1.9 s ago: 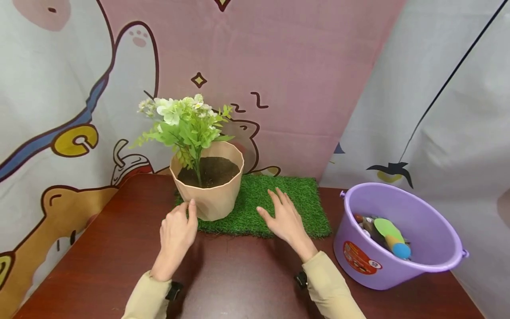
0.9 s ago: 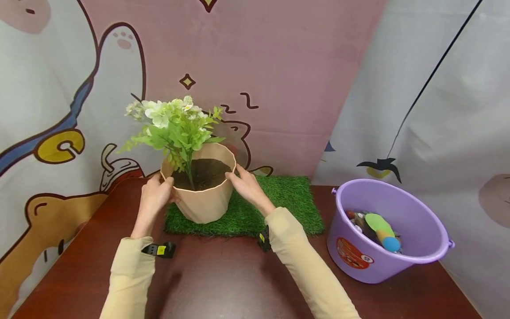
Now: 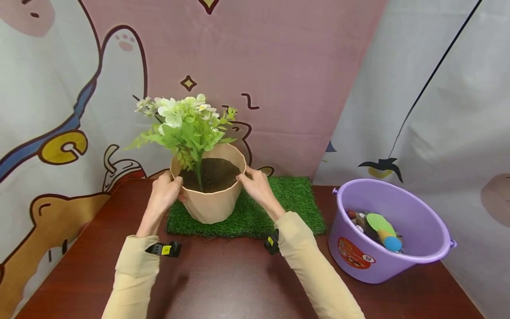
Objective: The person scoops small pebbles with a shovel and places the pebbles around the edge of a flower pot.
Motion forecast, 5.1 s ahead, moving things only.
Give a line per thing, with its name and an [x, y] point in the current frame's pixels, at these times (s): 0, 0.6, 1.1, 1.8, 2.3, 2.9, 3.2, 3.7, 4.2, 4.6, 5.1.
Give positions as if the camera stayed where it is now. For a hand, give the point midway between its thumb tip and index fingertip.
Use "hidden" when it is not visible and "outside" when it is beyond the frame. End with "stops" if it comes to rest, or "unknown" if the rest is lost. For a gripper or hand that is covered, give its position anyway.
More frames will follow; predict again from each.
peach flower pot with white flowers: [209, 185] [236, 185] [250, 183] stops
purple bucket of pebbles: [388, 231] [388, 231] [388, 231] [388, 231] [388, 231] [388, 231] [387, 230] [387, 230] [378, 236] [365, 239] [352, 242]
left hand: [185, 179] [214, 179] [230, 175] [228, 171] [291, 196] [350, 218] [358, 220] [358, 220] [344, 224] [330, 229] [314, 231]
right hand: [245, 170] [271, 171] [286, 170] [291, 174] [359, 184] [434, 199] [430, 206] [434, 209] [424, 215] [405, 218] [390, 222]

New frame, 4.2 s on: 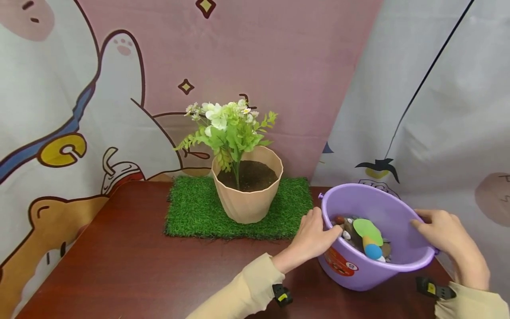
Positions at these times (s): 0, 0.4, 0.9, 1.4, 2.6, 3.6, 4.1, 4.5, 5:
purple bucket of pebbles: [374, 237] [361, 240] [348, 243] [335, 244] [295, 249] [267, 253] [255, 255] stops
left hand: [340, 225] [327, 230] [311, 232] [297, 234] [258, 238] [229, 245] [215, 249] [211, 244] [223, 211]
right hand: [419, 216] [401, 219] [386, 223] [376, 224] [344, 225] [321, 230] [311, 233] [308, 231] [234, 270]

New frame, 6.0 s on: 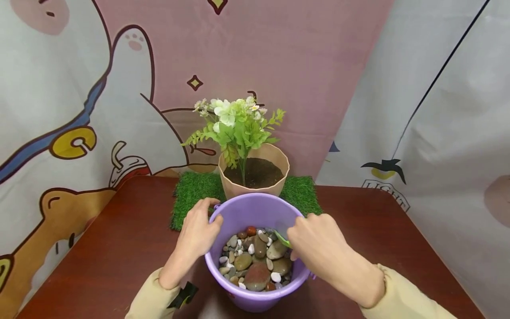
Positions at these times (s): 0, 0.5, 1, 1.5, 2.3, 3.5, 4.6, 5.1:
green toy shovel with yellow handle: [288, 243] [293, 229] [278, 221] [284, 213] [282, 225] [264, 238] [262, 235] [276, 218]
dark brown oval stone: [260, 247] [260, 247] [260, 247] [260, 247] [255, 247] [234, 260] [231, 259] [243, 237]
small white pebble: [251, 249] [251, 249] [251, 249] [251, 249] [251, 249] [223, 269] [219, 263] [232, 240]
right hand: [301, 250] [311, 223] [291, 209] [293, 204] [297, 216] [279, 226] [276, 230] [290, 215]

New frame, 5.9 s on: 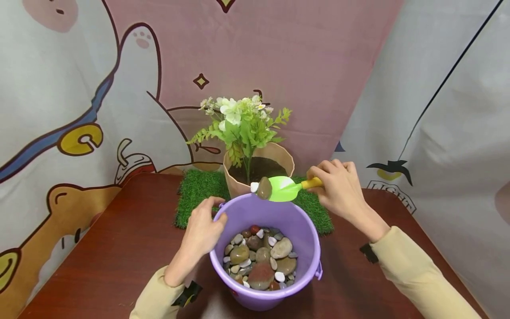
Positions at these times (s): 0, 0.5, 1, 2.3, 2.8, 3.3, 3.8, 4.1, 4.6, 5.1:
green toy shovel with yellow handle: [299, 186] [297, 172] [291, 163] [297, 157] [299, 174] [282, 203] [273, 224] [270, 230] [263, 233] [264, 225]
dark brown oval stone: [264, 188] [265, 171] [263, 162] [257, 175] stops
small white pebble: [254, 187] [257, 169] [256, 160] [252, 164] stops
olive-tan round stone: [240, 254] [240, 254] [240, 254] [240, 254] [240, 254] [240, 254] [240, 254] [235, 254] [229, 247] [228, 238]
right hand: [315, 185] [313, 170] [305, 159] [316, 155] [322, 167] [301, 192] [284, 213] [283, 217] [279, 220] [279, 216]

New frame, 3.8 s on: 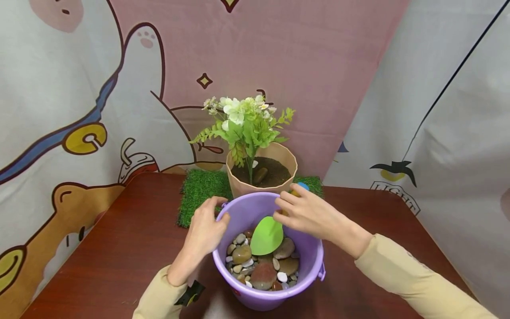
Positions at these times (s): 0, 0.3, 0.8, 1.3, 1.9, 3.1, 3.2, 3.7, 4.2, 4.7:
green toy shovel with yellow handle: [276, 224] [272, 230] [265, 233] [266, 225] [279, 213] [299, 163] [297, 162] [290, 158] [304, 160] [305, 174]
olive-tan round stone: [241, 253] [239, 254] [232, 248] [231, 239] [242, 226] [270, 161] [269, 160] [253, 177] stops
left hand: [233, 207] [233, 207] [233, 207] [233, 207] [233, 207] [226, 219] stops
right hand: [287, 213] [286, 218] [282, 220] [281, 216] [297, 204] [313, 159] [309, 159] [307, 158] [321, 162] [329, 170]

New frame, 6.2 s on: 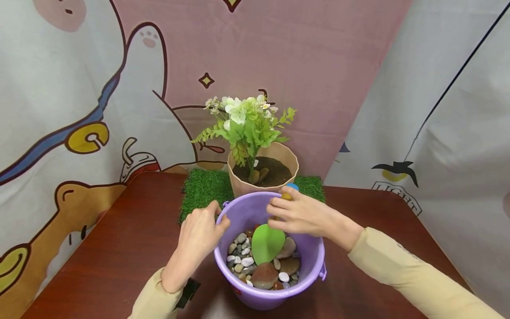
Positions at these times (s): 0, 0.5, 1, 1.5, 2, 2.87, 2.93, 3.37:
green toy shovel with yellow handle: [274, 229] [276, 237] [273, 245] [271, 243] [275, 234] [294, 203] [296, 200] [306, 183]
large reddish-brown stone: [265, 276] [264, 279] [261, 281] [259, 279] [256, 267] [267, 219] [269, 215] [274, 188]
right hand: [281, 219] [285, 221] [284, 228] [282, 231] [285, 223] [310, 198] [312, 195] [322, 180]

